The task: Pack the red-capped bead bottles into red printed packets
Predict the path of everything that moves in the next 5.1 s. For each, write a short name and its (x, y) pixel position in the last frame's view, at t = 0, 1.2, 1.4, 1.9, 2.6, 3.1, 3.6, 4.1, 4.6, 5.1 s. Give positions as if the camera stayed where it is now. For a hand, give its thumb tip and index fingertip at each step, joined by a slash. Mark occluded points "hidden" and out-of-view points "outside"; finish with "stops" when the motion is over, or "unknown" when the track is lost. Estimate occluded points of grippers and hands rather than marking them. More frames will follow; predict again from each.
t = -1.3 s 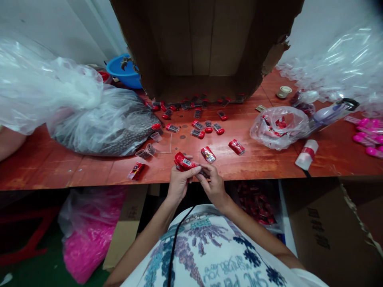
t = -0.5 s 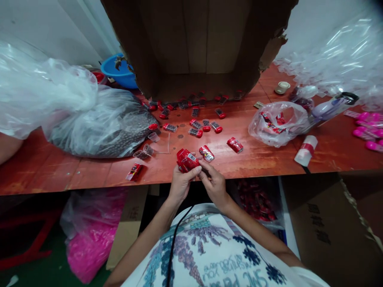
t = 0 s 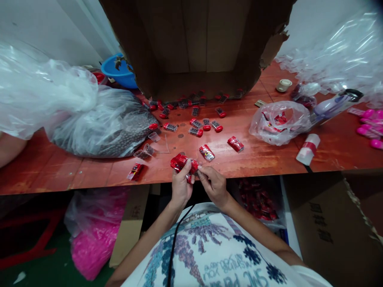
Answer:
red-capped bead bottle: (196, 167) (206, 170) (206, 170) (204, 168) (200, 171) (197, 167) (194, 170) stops
left hand: (191, 161)/(190, 162) (202, 167)/(195, 168) (203, 167)/(195, 168) (200, 167)/(196, 164) (193, 167)/(188, 169) (194, 169)/(191, 169) (195, 169)/(192, 170) (195, 169)/(193, 170) stops
right hand: (201, 177)/(196, 170) (201, 174)/(202, 167) (202, 174)/(203, 168) (201, 174)/(201, 164) (198, 175)/(199, 168) (198, 173)/(199, 164) stops

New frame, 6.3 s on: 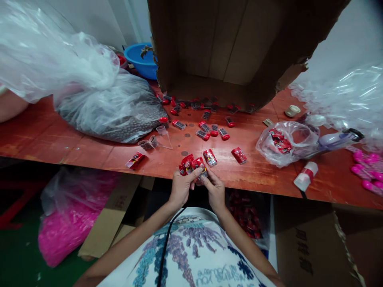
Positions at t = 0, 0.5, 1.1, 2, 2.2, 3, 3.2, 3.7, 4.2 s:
bunch of red printed packets: (188, 165) (189, 165) (189, 167) (195, 167) (193, 167) (186, 161) (187, 158) (181, 155) (179, 156)
red-capped bead bottle: (201, 171) (201, 170) (202, 169) (229, 161) stops
red-capped bead bottle: (224, 134) (224, 134) (224, 134) (224, 134) (224, 134) (224, 134) (224, 134) (222, 142) (202, 157)
left hand: (201, 169)/(197, 175) (200, 169)/(200, 171) (201, 171)/(200, 174) (200, 166)/(203, 165) (197, 166)/(198, 165) (194, 158)/(192, 154) (193, 155)/(191, 152) (186, 150)/(186, 150) (186, 149)/(185, 150)
right hand: (202, 178)/(204, 165) (204, 176)/(204, 165) (204, 175)/(204, 171) (200, 173)/(202, 167) (202, 171)/(202, 166) (201, 155)/(197, 151) (210, 146)/(205, 141) (222, 143)/(220, 139) (202, 159)/(199, 156)

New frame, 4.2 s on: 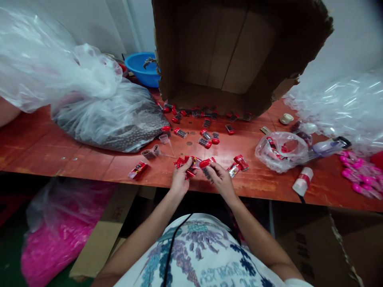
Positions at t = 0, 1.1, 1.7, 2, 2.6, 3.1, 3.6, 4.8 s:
bunch of red printed packets: (186, 166) (192, 168) (193, 171) (193, 169) (193, 163) (189, 164) (187, 165) (176, 163)
red-capped bead bottle: (208, 167) (207, 173) (229, 166) stops
red-capped bead bottle: (205, 143) (205, 143) (205, 143) (205, 143) (205, 143) (205, 143) (205, 143) (193, 152)
left hand: (192, 159)/(191, 160) (207, 175)/(204, 169) (197, 166)/(200, 162) (198, 162)/(200, 158) (201, 165)/(201, 162) (198, 166)/(198, 162) (192, 163)/(193, 161) (178, 157)/(178, 157)
right hand: (209, 169)/(205, 165) (207, 181)/(207, 164) (223, 169)/(224, 161) (200, 168)/(199, 162) (202, 158)/(200, 154) (204, 158)/(201, 158) (202, 163)/(199, 158) (195, 157)/(191, 152)

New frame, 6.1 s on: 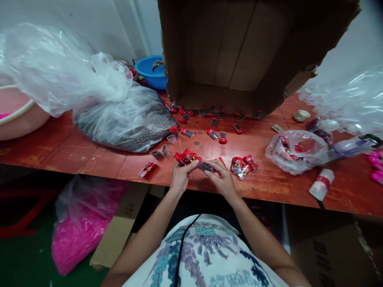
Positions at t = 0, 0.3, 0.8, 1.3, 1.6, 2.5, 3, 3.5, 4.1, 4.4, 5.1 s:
bunch of red printed packets: (186, 158) (189, 159) (194, 161) (194, 165) (198, 161) (189, 160) (189, 159) (191, 160) (195, 159) (198, 162) (199, 163)
red-capped bead bottle: (204, 166) (208, 168) (212, 171) (234, 165) (230, 163) (230, 163) (230, 163) (230, 163) (230, 163) (230, 163) hidden
red-capped bead bottle: (223, 138) (223, 138) (223, 138) (223, 138) (223, 138) (216, 154) (206, 164) (208, 165) (212, 167) (214, 166) (230, 163)
left hand: (198, 162)/(194, 158) (203, 165)/(198, 161) (208, 168)/(202, 158) (202, 164)/(202, 160) (207, 164)/(205, 161) (193, 159)/(192, 156) (197, 160)/(197, 157) (204, 164)/(199, 157) (208, 166)/(204, 162) (212, 170)/(208, 163) (205, 161)/(208, 156)
right hand: (207, 172)/(204, 161) (209, 174)/(207, 164) (211, 176)/(213, 160) (230, 168)/(232, 160) (213, 163)/(211, 157) (216, 154)/(213, 152) (208, 164)/(205, 160) (207, 169)/(205, 163) (210, 170)/(211, 163) (212, 174)/(212, 157) (223, 166)/(222, 161)

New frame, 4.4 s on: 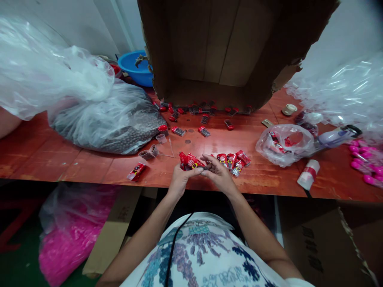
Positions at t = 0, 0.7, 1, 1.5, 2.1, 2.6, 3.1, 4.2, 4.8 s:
bunch of red printed packets: (188, 162) (189, 163) (185, 162) (180, 157) (175, 159) (175, 158) (175, 157) (182, 160) (188, 163)
red-capped bead bottle: (205, 165) (221, 160) stops
red-capped bead bottle: (204, 132) (204, 132) (204, 132) (204, 132) (195, 146) (192, 159) (190, 162) (197, 169) (199, 170)
left hand: (202, 169)/(198, 162) (195, 160)/(199, 155) (190, 160)/(189, 155) (182, 153)/(181, 155) (174, 152)/(174, 154) (176, 151)/(175, 154) (179, 153)/(177, 154) (193, 162)/(187, 154) (200, 170)/(194, 154)
right hand: (203, 173)/(203, 156) (214, 164)/(213, 159) (193, 163)/(188, 158) (190, 152)/(189, 153) (199, 146)/(195, 147) (199, 159)/(193, 158) (198, 162)/(192, 160) (204, 167)/(198, 162) (203, 167)/(199, 161)

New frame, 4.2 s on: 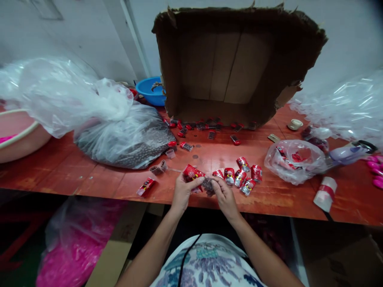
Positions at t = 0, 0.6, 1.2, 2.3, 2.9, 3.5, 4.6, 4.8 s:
bunch of red printed packets: (192, 175) (198, 178) (195, 181) (174, 173) (174, 172) (181, 171) (190, 173) (191, 173)
red-capped bead bottle: (206, 184) (208, 185) (240, 172) hidden (235, 170) stops
red-capped bead bottle: (186, 147) (186, 147) (186, 147) (183, 146) (194, 170) (198, 174) (201, 182) (204, 181)
left hand: (203, 177)/(197, 169) (209, 185)/(203, 169) (203, 185)/(191, 160) (180, 174)/(178, 172) (180, 171)/(178, 171) (187, 172)/(184, 170) (199, 180)/(195, 174) (199, 178)/(197, 175)
right hand: (213, 182)/(207, 177) (213, 182)/(208, 175) (235, 172)/(238, 169) (187, 151)/(186, 145) (195, 175)/(195, 165) (199, 180)/(198, 170) (203, 187)/(201, 176) (205, 187)/(204, 175)

